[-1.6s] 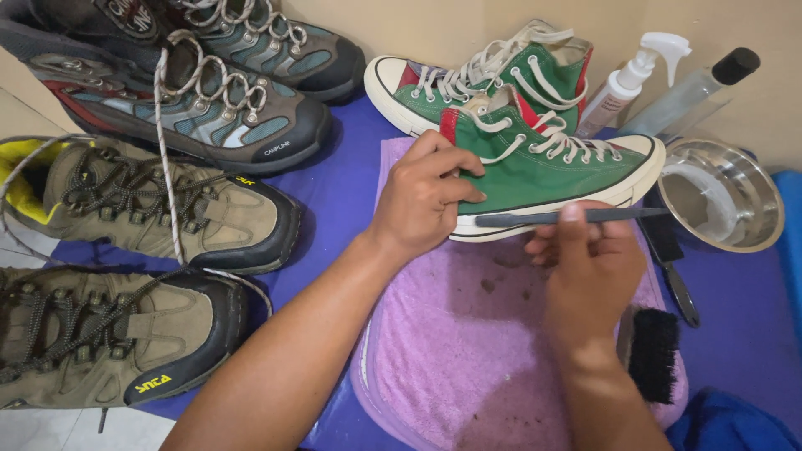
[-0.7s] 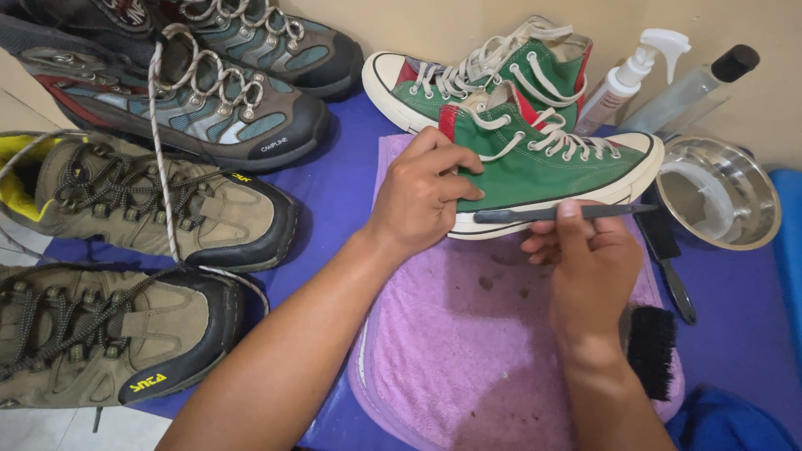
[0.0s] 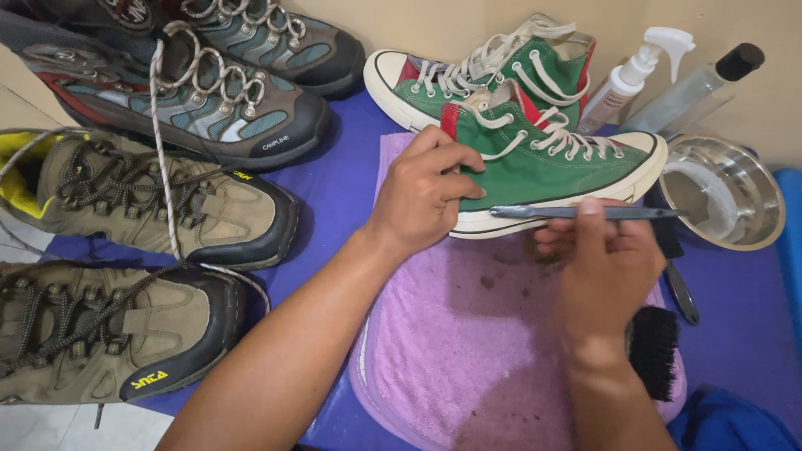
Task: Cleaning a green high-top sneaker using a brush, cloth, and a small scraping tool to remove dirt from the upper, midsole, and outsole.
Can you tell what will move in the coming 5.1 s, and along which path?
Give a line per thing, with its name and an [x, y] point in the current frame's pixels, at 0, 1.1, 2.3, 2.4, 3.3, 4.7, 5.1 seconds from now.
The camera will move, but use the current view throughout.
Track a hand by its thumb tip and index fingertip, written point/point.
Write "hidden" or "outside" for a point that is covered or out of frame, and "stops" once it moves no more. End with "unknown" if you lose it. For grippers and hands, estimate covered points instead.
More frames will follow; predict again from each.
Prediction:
dark toothbrush: [584, 213] [609, 209] [597, 213] [594, 213] [679, 216] [674, 218] [625, 214]
left hand: [444, 181]/[484, 195] [464, 167]/[478, 199] [438, 174]/[486, 194] [441, 173]/[485, 196] stops
right hand: [593, 198]/[581, 207] [623, 203]/[608, 203] [599, 199]/[594, 208] [598, 197]/[589, 207] [683, 205]/[677, 209] [678, 206]/[672, 210] [625, 200]/[616, 206]

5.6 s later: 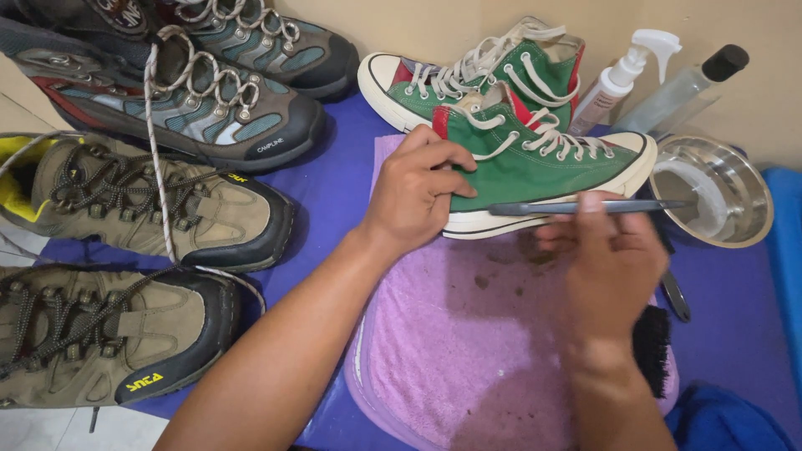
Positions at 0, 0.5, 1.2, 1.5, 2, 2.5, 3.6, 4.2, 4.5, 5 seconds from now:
dark toothbrush: [589, 207] [598, 205] [587, 208] [590, 208] [541, 216] [470, 317] [450, 352] stops
dark blue cloth: [729, 421] [729, 421] [729, 421] [729, 421] [729, 421] [729, 421] hidden [583, 409] [687, 369] [598, 366]
left hand: [438, 177]/[476, 196] [440, 174]/[476, 193] [444, 172]/[477, 196] [437, 177]/[476, 196] [439, 180]/[475, 197] [438, 175]/[477, 195] [454, 168]/[471, 198] [440, 178]/[476, 198] stops
right hand: [590, 191]/[585, 198] [604, 192]/[594, 197] [592, 194]/[581, 202] [596, 194]/[584, 201] [539, 205]/[530, 209] [456, 330]/[471, 330] unknown

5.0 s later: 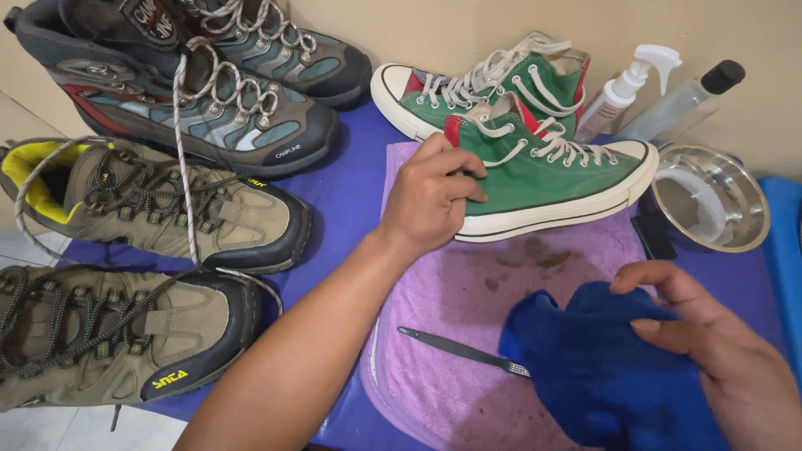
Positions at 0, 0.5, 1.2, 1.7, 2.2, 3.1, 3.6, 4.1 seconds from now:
dark blue cloth: [608, 363] [631, 363] [579, 229] [510, 230] [507, 240] [535, 251] [516, 238] [519, 243]
right hand: [641, 333]/[618, 298] [652, 327]/[614, 319] [513, 256]/[545, 193] [452, 277]/[490, 215] [500, 250]/[492, 226] [540, 244]/[538, 217] [492, 245]/[485, 227] [502, 246]/[496, 228]

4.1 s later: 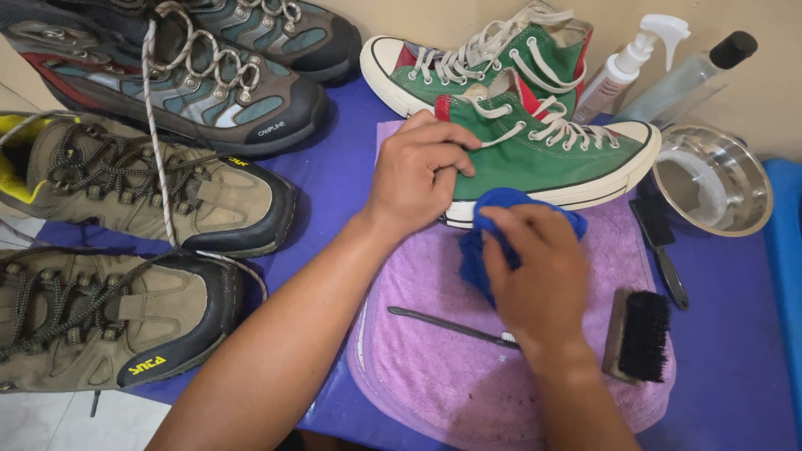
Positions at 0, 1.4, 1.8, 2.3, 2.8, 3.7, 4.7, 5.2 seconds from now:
green high-top sneaker: [544, 153] [543, 151] [543, 150] [542, 150] [541, 150] [537, 157] [582, 91] [561, 93]
dark blue cloth: [511, 225] [594, 233] [580, 222] [665, 239] hidden hidden [745, 419] [745, 419]
left hand: [452, 148]/[470, 178] [441, 154]/[468, 174] [443, 155]/[469, 174] [440, 154]/[467, 172] [444, 152]/[467, 172] [450, 151]/[433, 131] [501, 186]/[497, 156] [482, 181]/[493, 167]
right hand: [495, 229]/[488, 210] [640, 208]/[671, 185] [594, 209]/[635, 170] [741, 287]/[762, 243] [688, 418]/[680, 383] [621, 171]/[605, 195] [547, 244]/[623, 116] [511, 244]/[598, 122]

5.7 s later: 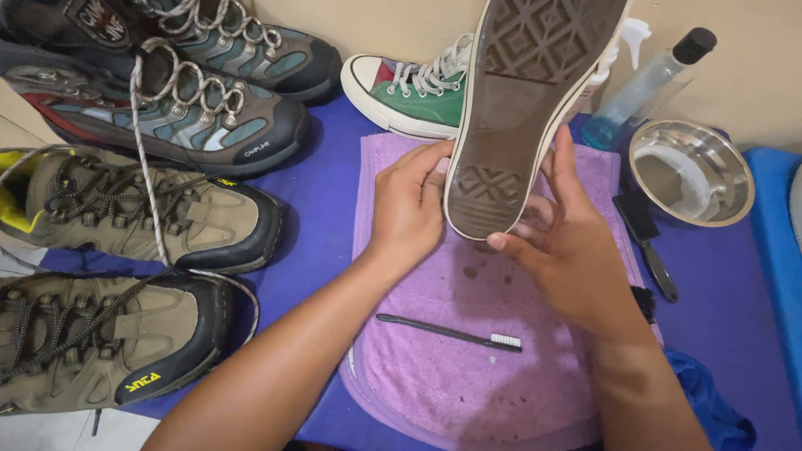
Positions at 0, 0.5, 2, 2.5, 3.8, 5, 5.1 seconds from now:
green high-top sneaker: [524, 100] [536, 109] [537, 108] [545, 106] [554, 111] stops
dark toothbrush: [449, 332] [449, 332] [708, 182] [699, 147] [536, 229] [528, 232] [534, 219]
left hand: [441, 164]/[463, 147] [475, 178]/[471, 158] [469, 176]/[457, 180] [473, 184]/[454, 184] [480, 186]/[454, 189] stops
right hand: [493, 239]/[567, 130] [500, 237]/[558, 137] [681, 181]/[717, 169] [761, 170]/[726, 148] [540, 229]/[526, 216] [533, 226]/[520, 215] [530, 227]/[517, 215]

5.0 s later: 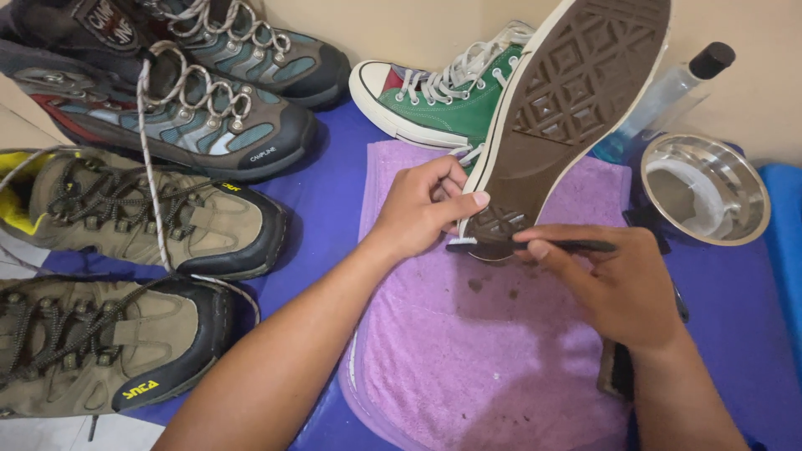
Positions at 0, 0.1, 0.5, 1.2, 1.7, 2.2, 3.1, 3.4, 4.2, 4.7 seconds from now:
dark toothbrush: [533, 247] [539, 233] [539, 233] [543, 233] [534, 234] [527, 238] [523, 240] [529, 238] [524, 240] [543, 234]
right hand: [538, 240]/[525, 227] [535, 241]/[522, 228] [536, 233]/[525, 224] [539, 227]/[525, 223] [530, 233]/[519, 226] [533, 229]/[522, 225] [524, 234]/[514, 226] [533, 228]/[521, 223] [531, 230]/[516, 229] [546, 224]/[528, 223]

